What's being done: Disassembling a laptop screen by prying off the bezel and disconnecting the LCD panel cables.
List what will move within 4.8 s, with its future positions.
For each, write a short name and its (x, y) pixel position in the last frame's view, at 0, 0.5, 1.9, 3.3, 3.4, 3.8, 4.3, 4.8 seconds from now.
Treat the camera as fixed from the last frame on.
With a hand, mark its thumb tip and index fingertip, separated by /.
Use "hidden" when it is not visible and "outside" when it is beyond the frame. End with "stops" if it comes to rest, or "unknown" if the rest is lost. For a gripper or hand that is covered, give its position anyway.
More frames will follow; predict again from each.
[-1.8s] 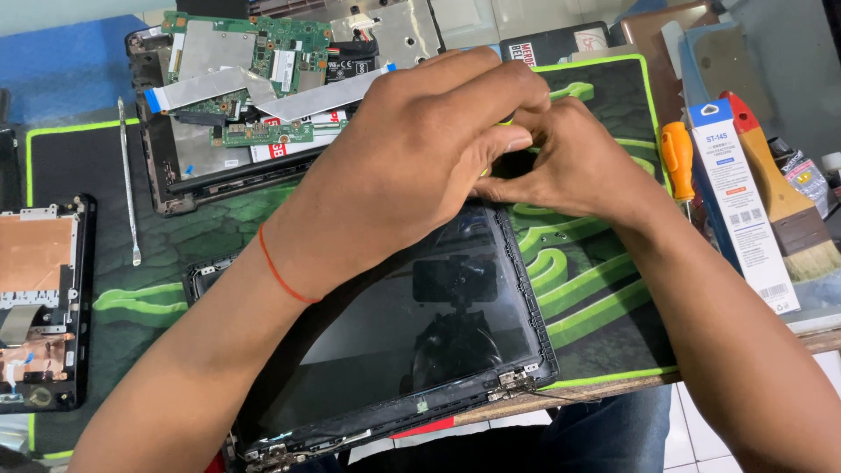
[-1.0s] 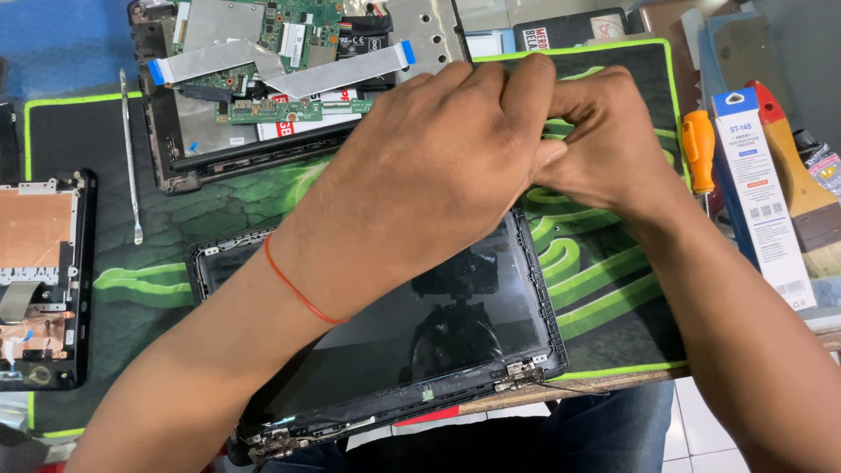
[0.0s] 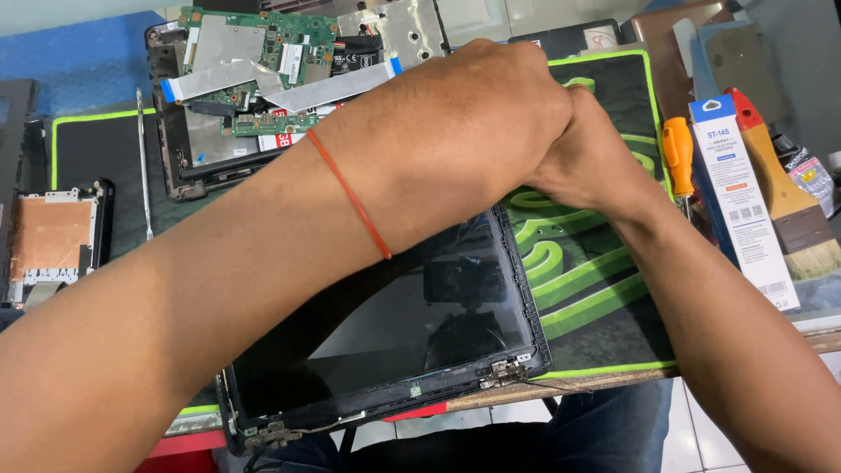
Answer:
neon green precision screwdriver: hidden hidden (187, 247) outside outside hidden hidden hidden
left hand: (487, 125)/(498, 130) (494, 138)/(485, 148) (185, 251)/(205, 247) outside outside (137, 245)/(103, 281) (144, 239)/(122, 258) (146, 248)/(141, 259)
right hand: (475, 155)/(518, 172) (483, 161)/(542, 178) (513, 232)/(521, 226) (193, 211)/(224, 217) (199, 214)/(226, 215) (124, 246)/(167, 246) (114, 234)/(152, 246) (140, 229)/(169, 240)

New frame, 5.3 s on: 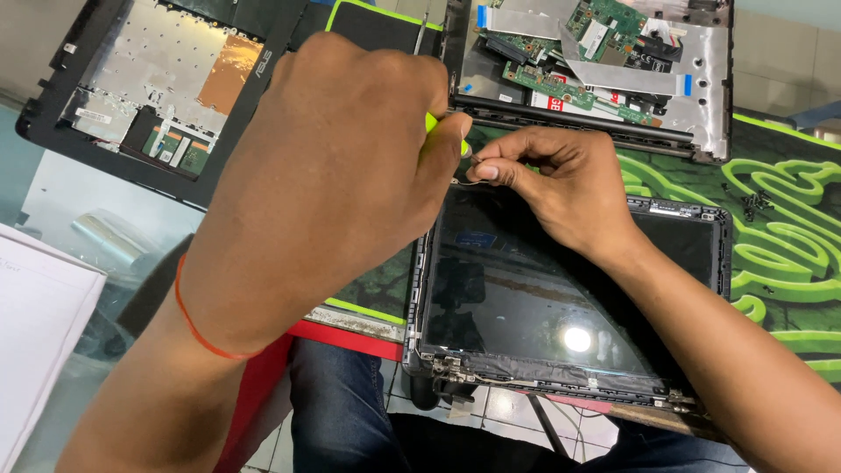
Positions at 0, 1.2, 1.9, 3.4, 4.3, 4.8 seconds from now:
neon green precision screwdriver: (442, 133) hidden hidden hidden (420, 155) (538, 245)
left hand: (461, 122)/(411, 144) (461, 210)/(435, 161) (448, 142)/(457, 156) (454, 131)/(454, 148) (424, 162)/(402, 166) (561, 243)/(533, 247)
right hand: (475, 166)/(479, 165) (457, 229)/(454, 172) (474, 167)/(476, 184) (447, 173)/(447, 173) (765, 305)/(773, 286) (771, 329)/(757, 329)

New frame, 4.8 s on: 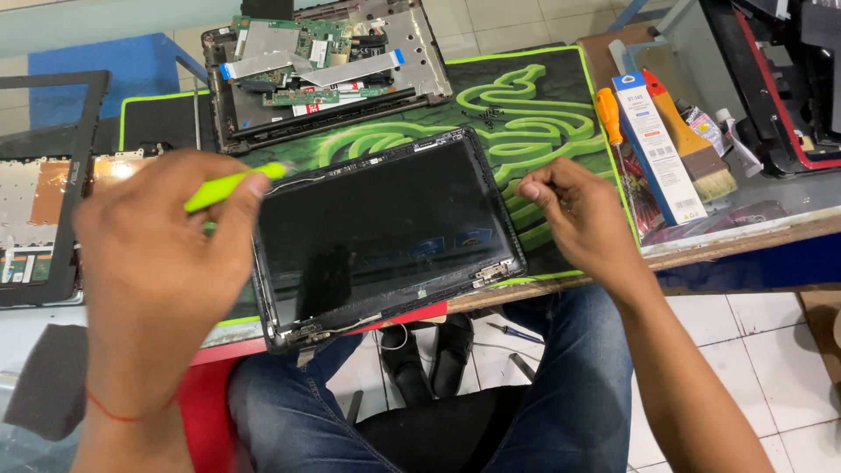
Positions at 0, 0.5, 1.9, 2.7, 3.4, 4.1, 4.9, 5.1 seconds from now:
neon green precision screwdriver: (236, 185) (475, 245) (515, 278) (474, 254) (493, 252) hidden hidden hidden
left hand: (265, 180)/(252, 191) (484, 247)/(477, 250) (496, 279)/(497, 272) (467, 267)/(475, 248) (480, 258)/(509, 255) (494, 253)/(490, 261) (493, 260)/(515, 288) (487, 266)/(538, 259)
right hand: (526, 187)/(522, 192) (526, 227)/(514, 236) (481, 242)/(479, 246) (531, 232)/(519, 244) (520, 244)/(514, 256) (550, 239)/(510, 248) (521, 261)/(515, 267) (518, 259)/(542, 281)

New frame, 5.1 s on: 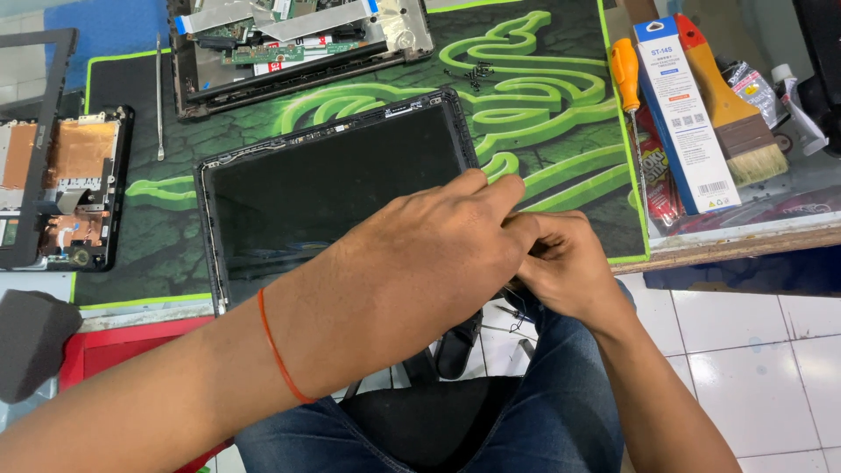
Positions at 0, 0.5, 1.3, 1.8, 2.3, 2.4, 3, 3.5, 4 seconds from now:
left hand: (441, 251)/(500, 246) (463, 240)/(498, 253) (462, 244)/(478, 270) (444, 251)/(496, 253) (428, 264)/(482, 264) (429, 266)/(482, 269) (464, 251)/(485, 280) (498, 237)/(510, 235) (480, 218)/(490, 241)
right hand: (492, 243)/(517, 270) (511, 245)/(536, 265) (505, 249)/(548, 266) (487, 245)/(511, 269) (490, 246)/(517, 269) (490, 246)/(522, 269) (500, 253)/(516, 254) (520, 246)/(554, 266) (508, 240)/(546, 269)

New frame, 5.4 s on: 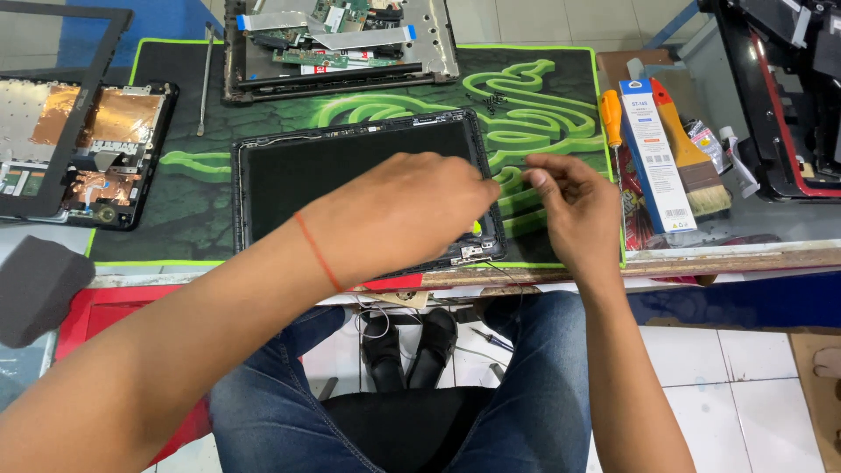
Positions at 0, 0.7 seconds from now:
neon green precision screwdriver: (474, 225) (228, 170)
left hand: (458, 209)/(453, 211) (210, 162)/(219, 173)
right hand: (528, 175)/(522, 163) (332, 133)/(360, 170)

